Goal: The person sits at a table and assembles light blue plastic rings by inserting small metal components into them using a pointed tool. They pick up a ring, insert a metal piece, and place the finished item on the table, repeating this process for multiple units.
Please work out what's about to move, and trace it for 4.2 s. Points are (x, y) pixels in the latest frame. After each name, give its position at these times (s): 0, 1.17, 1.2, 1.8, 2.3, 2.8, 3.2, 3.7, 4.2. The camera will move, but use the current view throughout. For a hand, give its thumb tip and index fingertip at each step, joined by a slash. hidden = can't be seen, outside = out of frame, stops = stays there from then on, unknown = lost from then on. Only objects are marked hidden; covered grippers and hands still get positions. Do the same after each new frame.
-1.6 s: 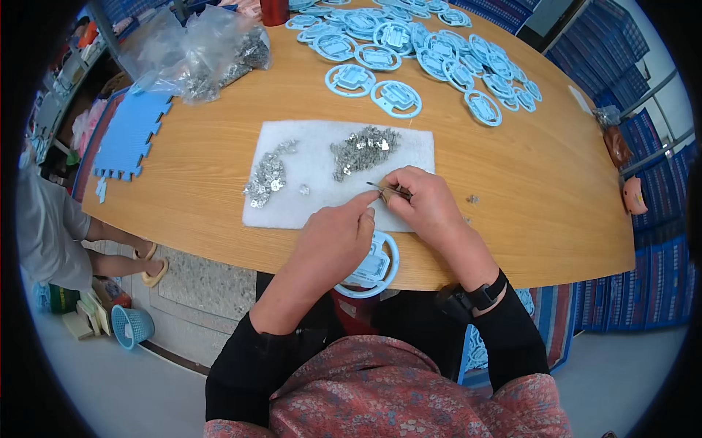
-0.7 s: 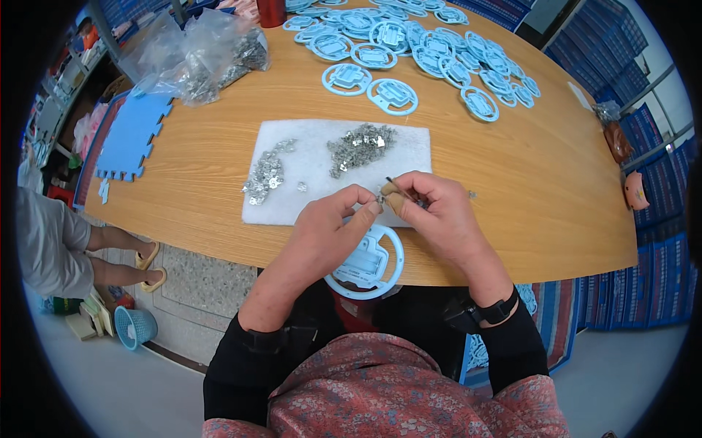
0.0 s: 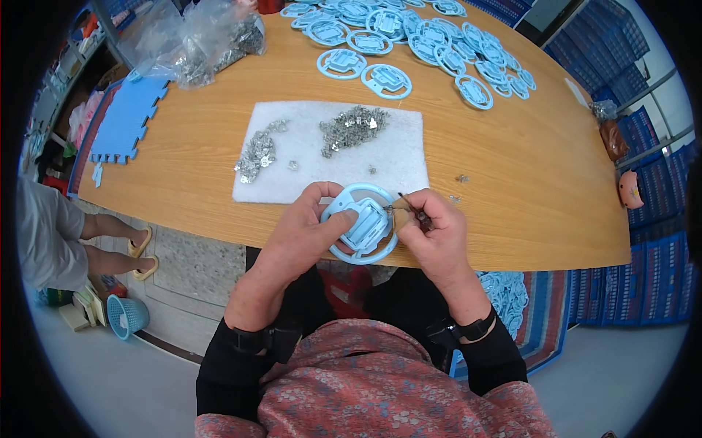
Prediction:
light blue plastic ring: (360, 224) (361, 225) (361, 225) (374, 215) (376, 203) (375, 235) (371, 251) (331, 240) (332, 238)
thin pointed metal tool: (416, 212) hidden hidden hidden (440, 192) (437, 217) (423, 223) (410, 223) (391, 239)
small metal contact piece: (387, 207) (371, 221) (372, 222) hidden hidden hidden hidden hidden hidden
left hand: (354, 214)/(348, 197) (359, 214)/(349, 197) (359, 214)/(350, 197) (367, 203)/(353, 184) (359, 184)/(367, 181) (355, 231)/(354, 196) (357, 238)/(364, 205) (334, 210)/(364, 218) (324, 210)/(362, 218)
right hand: (400, 222)/(403, 207) (391, 230)/(389, 215) (392, 231)/(389, 216) (405, 224)/(389, 199) (424, 205)/(418, 184) (410, 225)/(397, 223) (400, 232)/(387, 235) (380, 225)/(373, 223) (361, 235)/(365, 223)

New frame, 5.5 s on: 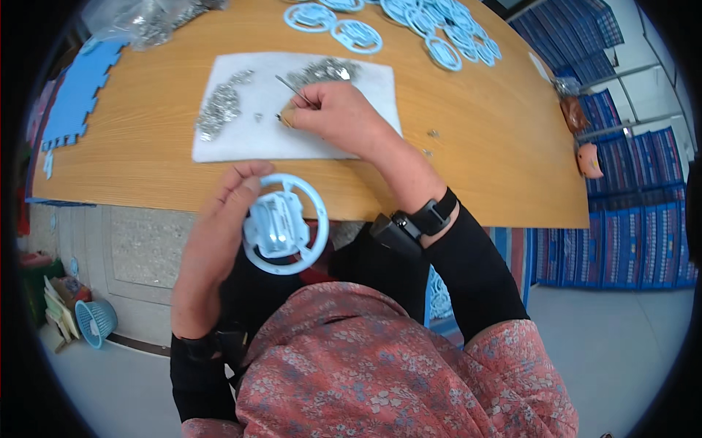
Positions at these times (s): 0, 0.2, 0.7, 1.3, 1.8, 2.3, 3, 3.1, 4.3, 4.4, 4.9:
light blue plastic ring: (282, 223) (287, 218) (326, 205) (347, 156) (328, 191) (331, 207) (328, 192) (329, 192) (326, 192) (325, 195) (325, 198)
thin pointed metal tool: (296, 93) (326, 110) (365, 112) (412, 117) (406, 175) (367, 185) hidden hidden (371, 182) (364, 188) (377, 180)
small metal contact piece: (279, 117) (292, 131) (334, 146) (390, 127) (366, 176) (342, 182) hidden hidden hidden hidden hidden
left hand: (254, 180)/(270, 174) (269, 166)/(282, 166) (322, 152)/(318, 149) (326, 141)/(333, 130) (330, 197)/(321, 157) (336, 211)/(327, 170) (327, 189)/(326, 158) (327, 189)/(326, 158) (323, 190)/(327, 158) (321, 193)/(325, 161) (323, 195)/(327, 169)
right hand: (288, 120)/(295, 121) (308, 133)/(311, 136) (348, 147)/(345, 147) (395, 126)/(391, 128) (381, 185)/(380, 174) (358, 196)/(363, 185) (363, 191)/(347, 171) (364, 191)/(348, 169) (380, 180)/(369, 169) (379, 187)/(367, 174) (363, 186)/(355, 178)

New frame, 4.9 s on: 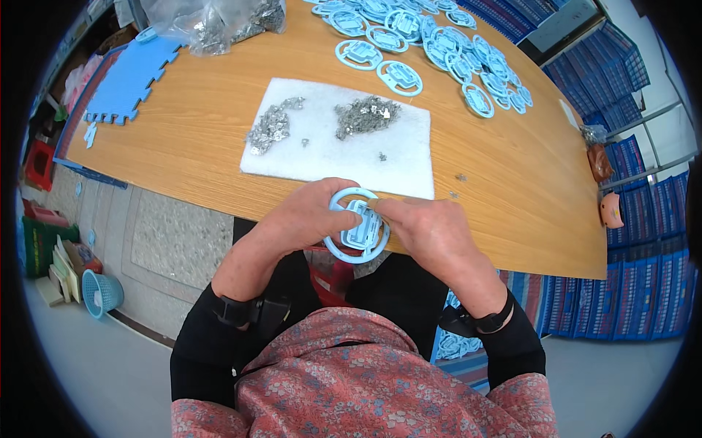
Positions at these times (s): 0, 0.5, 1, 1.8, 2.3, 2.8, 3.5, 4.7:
light blue plastic ring: (356, 224) (359, 226) (373, 244) (385, 268) hidden hidden hidden hidden
thin pointed metal tool: (403, 210) (413, 207) (425, 212) (443, 243) (523, 318) (477, 195) (482, 198) (482, 198)
left hand: (356, 222)/(362, 199) (355, 226)/(359, 192) (372, 230)/(380, 204) (404, 267)/(419, 260) (390, 129)/(419, 145) (296, 55)/(318, 54) (301, 52)/(319, 53) (348, 84)/(359, 90)
right hand: (392, 218)/(387, 210) (392, 218)/(396, 202) (415, 221)/(400, 220) (416, 260)/(412, 252) (518, 313)/(516, 313) (483, 201)/(485, 194) (325, 293)/(318, 269) (355, 293)/(355, 284)

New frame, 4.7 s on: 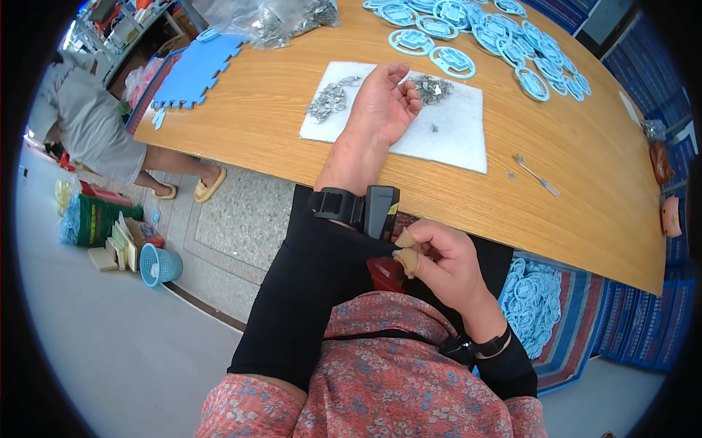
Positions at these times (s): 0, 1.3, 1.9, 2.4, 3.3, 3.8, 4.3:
left hand: (396, 64)/(408, 70) (397, 73)/(409, 77) (416, 74)/(427, 81) (406, 66)/(412, 73) (420, 75)/(422, 86) (432, 87)/(431, 93) (432, 94)/(430, 93)
right hand: (398, 259)/(399, 250) (391, 257)/(364, 251) (383, 261)/(374, 251) (354, 250)/(358, 241) (348, 253)/(342, 239) (347, 215)/(359, 186) (359, 215)/(346, 178)

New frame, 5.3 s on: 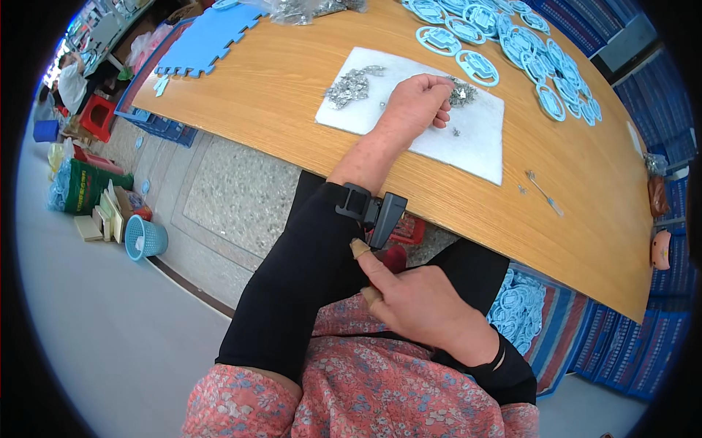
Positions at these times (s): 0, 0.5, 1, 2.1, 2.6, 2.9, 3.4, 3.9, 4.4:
light blue plastic ring: (477, 68) (477, 68) (477, 68) (475, 68) (500, 72) (538, 95) (483, 154) (461, 165) (461, 182)
left hand: (450, 88)/(452, 90) (458, 95)/(458, 97) (459, 86)/(458, 93) (481, 75)/(469, 58) (505, 78)/(487, 55) (532, 93)/(519, 78) (474, 151)/(483, 143) (432, 124)/(475, 153) (438, 144)/(480, 171)
right hand: (377, 292)/(364, 248) (370, 271)/(365, 239) (491, 241)/(491, 230) (542, 200)/(546, 193) (546, 210)/(548, 198) (542, 209)/(543, 197) (524, 192)/(524, 187) (508, 184)/(510, 174) (496, 186)/(488, 180)

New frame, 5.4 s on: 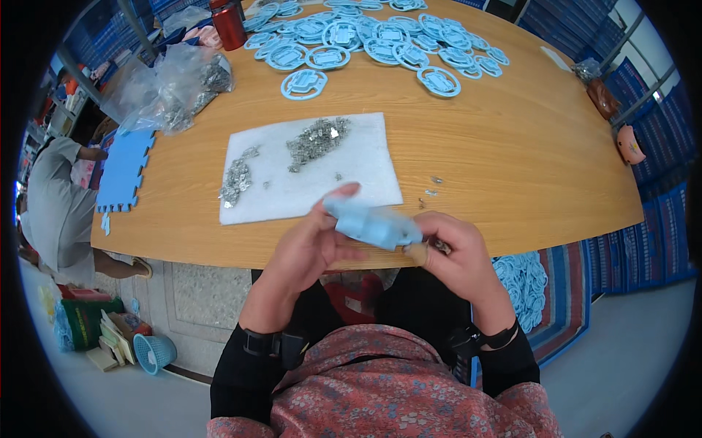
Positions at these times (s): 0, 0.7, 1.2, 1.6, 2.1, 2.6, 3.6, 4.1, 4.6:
light blue plastic ring: (372, 223) (376, 232) (382, 223) (360, 234) (371, 256) (374, 254) (361, 243) stops
thin pointed metal tool: hidden (433, 215) (432, 215) (437, 205) (442, 196) (422, 230) (404, 227) (402, 226) (394, 227)
small shiny metal plate: (431, 193) (431, 193) (431, 193) (431, 193) (427, 193) (388, 227) (381, 224) (379, 222) (375, 223)
left hand: (333, 210)/(363, 197) (346, 225)/(365, 204) (354, 225)/(368, 211) (325, 210)/(344, 204) (363, 217)/(375, 217) (379, 220)/(378, 223) (356, 208)/(364, 207) (358, 207)/(362, 207) (363, 218)/(366, 210)
right hand: (410, 250)/(403, 231) (410, 227)/(401, 226) (408, 224)/(403, 217) (399, 246)/(393, 240) (437, 205)/(439, 195) (407, 238)/(408, 223) (390, 240)/(393, 226) stops

